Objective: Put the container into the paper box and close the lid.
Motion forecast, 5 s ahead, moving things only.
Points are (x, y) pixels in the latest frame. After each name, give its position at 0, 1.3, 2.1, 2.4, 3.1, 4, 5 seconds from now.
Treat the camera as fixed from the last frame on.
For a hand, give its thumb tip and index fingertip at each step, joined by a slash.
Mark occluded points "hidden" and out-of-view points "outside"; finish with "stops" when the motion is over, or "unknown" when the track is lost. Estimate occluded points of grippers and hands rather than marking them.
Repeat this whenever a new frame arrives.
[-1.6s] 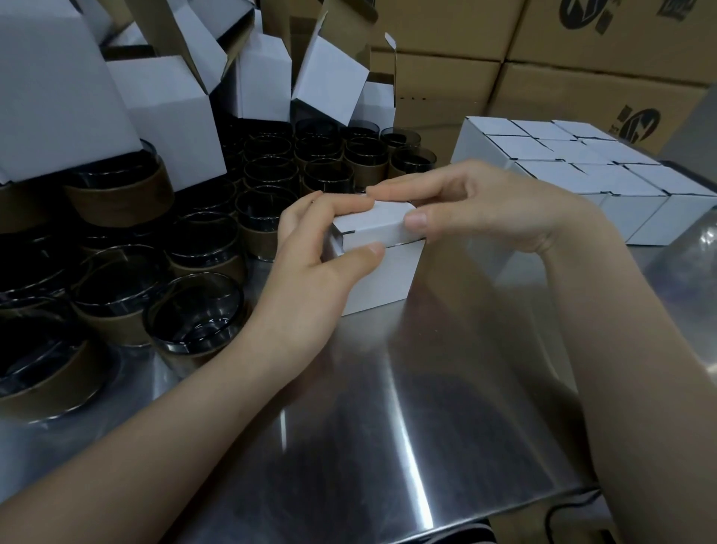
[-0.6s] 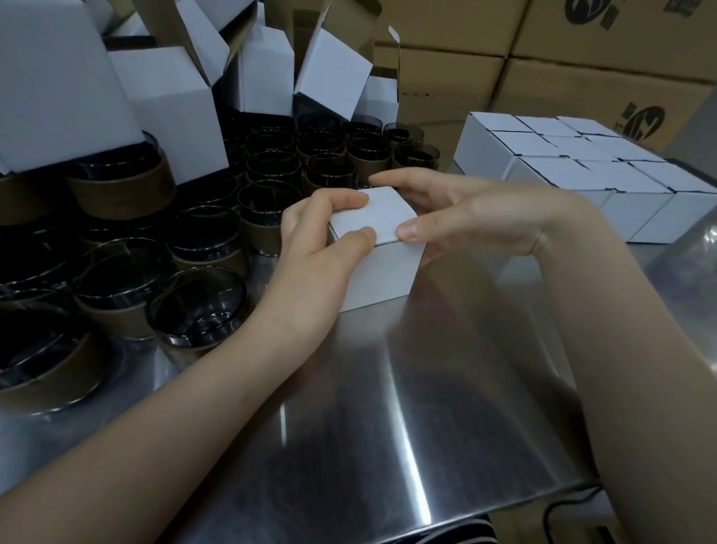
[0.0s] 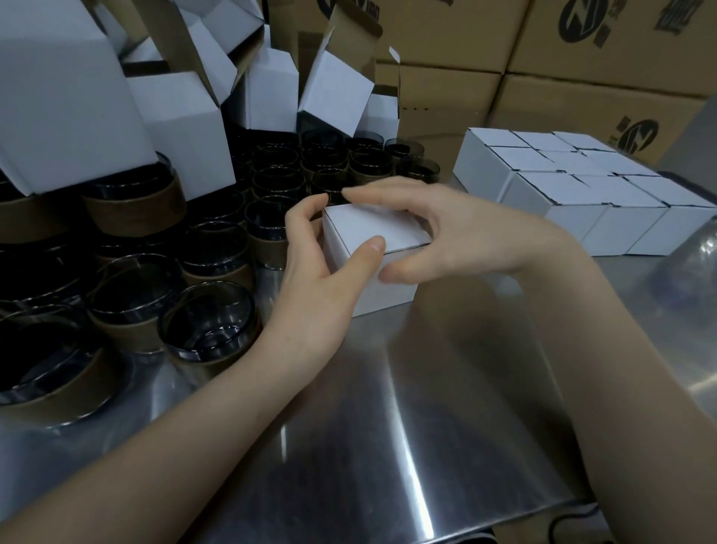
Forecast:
white paper box: (375, 254) hidden hidden (600, 108) stops
white paper box: (336, 92) (336, 92) (336, 92) (336, 92) (333, 97) (367, 88) (346, 212)

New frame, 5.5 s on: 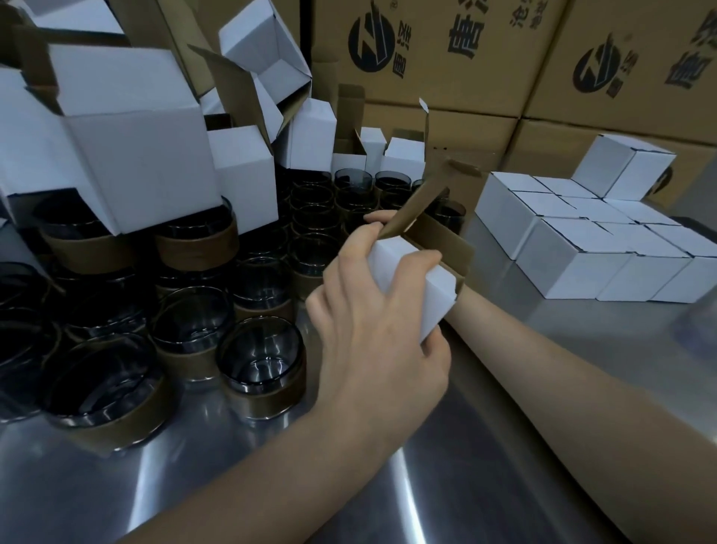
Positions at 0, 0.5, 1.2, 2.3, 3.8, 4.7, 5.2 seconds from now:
white paper box: (417, 280) (411, 285) (385, 270) (396, 277) (415, 286) (418, 290) (420, 293)
glass cup with brown sleeve: hidden hidden (440, 195) (402, 210) (408, 260) (401, 264) (404, 265)
left hand: (427, 335)/(429, 257) (429, 330)/(430, 236) (413, 314)/(376, 225) (419, 306)/(376, 234) (422, 319)/(399, 235) (418, 321)/(390, 239) (419, 322)/(398, 239)

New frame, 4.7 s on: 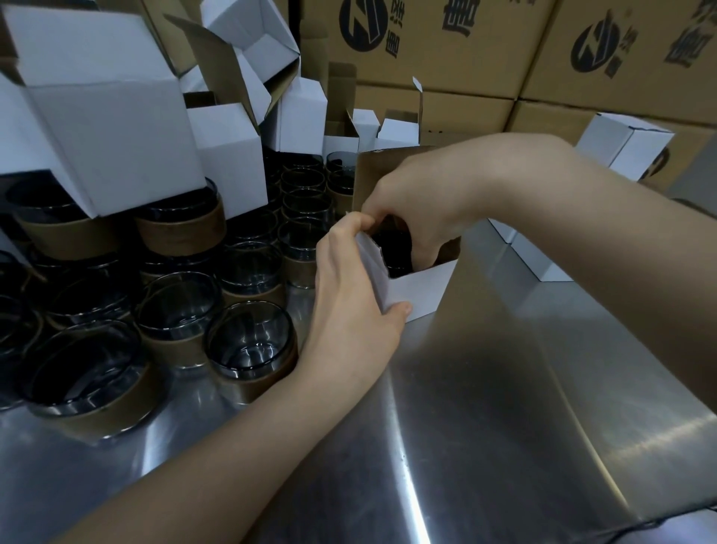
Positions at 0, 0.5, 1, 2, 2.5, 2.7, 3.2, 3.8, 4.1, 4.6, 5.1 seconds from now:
white paper box: (412, 275) (414, 278) (416, 278) (400, 269) (397, 274) (401, 277) stops
left hand: (412, 304)/(381, 220) (413, 305)/(390, 219) (415, 305)/(392, 219) (412, 289)/(399, 230) (382, 258)/(353, 199) (388, 253)/(382, 195) (375, 250)/(406, 235) (407, 277)/(399, 238) (404, 258)/(399, 229) stops

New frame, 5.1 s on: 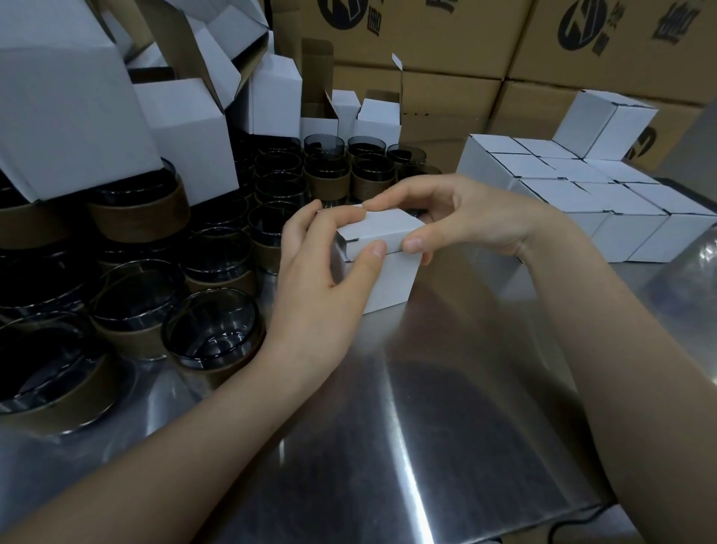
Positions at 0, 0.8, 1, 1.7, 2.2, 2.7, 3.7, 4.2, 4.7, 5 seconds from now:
white paper box: (379, 258) (380, 259) (380, 259) (375, 259) (393, 242) (565, 69) (551, 116) stops
white paper box: (378, 121) (378, 121) (378, 121) (378, 121) (378, 121) (378, 121) (378, 121) (365, 114) (385, 104) (397, 73)
left hand: (374, 242)/(369, 212) (369, 243)/(370, 219) (369, 251)/(371, 222) (368, 252)/(374, 210) (375, 237)/(352, 200) (417, 310)/(437, 306) (423, 316)/(440, 314) (412, 306)/(432, 306) (410, 302)/(430, 303) (397, 293)/(423, 288)
right hand: (400, 240)/(366, 208) (396, 237)/(368, 213) (398, 242)/(367, 214) (392, 254)/(364, 216) (393, 249)/(383, 197) (568, 56)/(606, 49) (528, 82)/(544, 85) (367, 129)/(369, 99) (414, 97)/(407, 95) (444, 72)/(434, 70)

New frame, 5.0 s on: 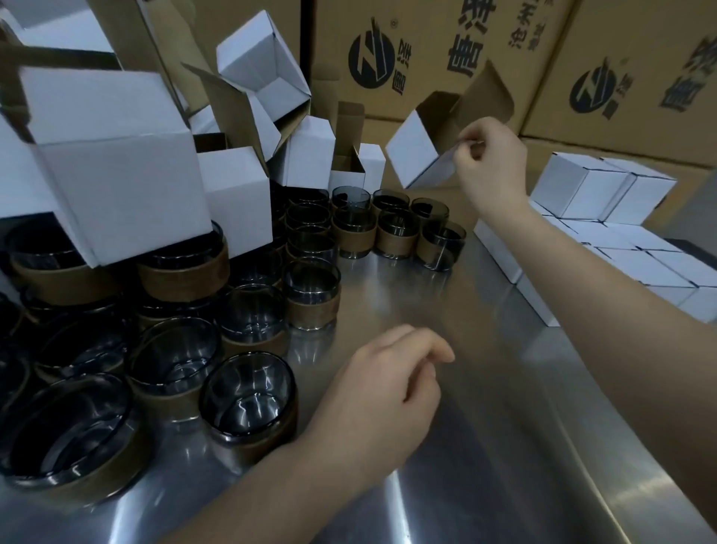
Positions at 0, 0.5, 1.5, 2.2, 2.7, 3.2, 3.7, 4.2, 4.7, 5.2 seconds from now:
white paper box: (431, 146) (427, 279) hidden hidden (421, 326) (423, 328) (421, 332) (425, 338) stops
glass cup with brown sleeve: (249, 408) (249, 408) (249, 408) (334, 308) (401, 227) (419, 257) (421, 279) (408, 291) (407, 293) (414, 291)
left hand: (430, 364)/(456, 360) (419, 343)/(393, 252) unknown
right hand: (472, 142)/(462, 139) (481, 239)/(457, 239) unknown

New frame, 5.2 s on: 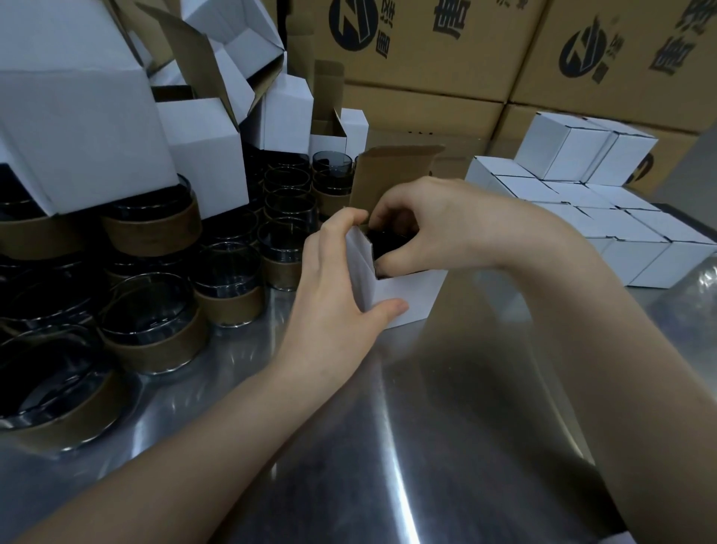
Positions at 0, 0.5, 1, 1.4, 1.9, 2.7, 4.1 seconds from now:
left hand: (405, 304)/(370, 213) (399, 296)/(394, 214) (368, 247)/(395, 226) (369, 252)/(384, 217) (406, 270)/(393, 238) (406, 266)/(390, 236) (386, 269)/(387, 235)
right hand: (365, 265)/(364, 231) (453, 200)/(414, 192) (400, 237)/(409, 188) (407, 237)/(384, 225) (416, 279)/(384, 244) (418, 273)/(382, 235) (411, 263)/(385, 235)

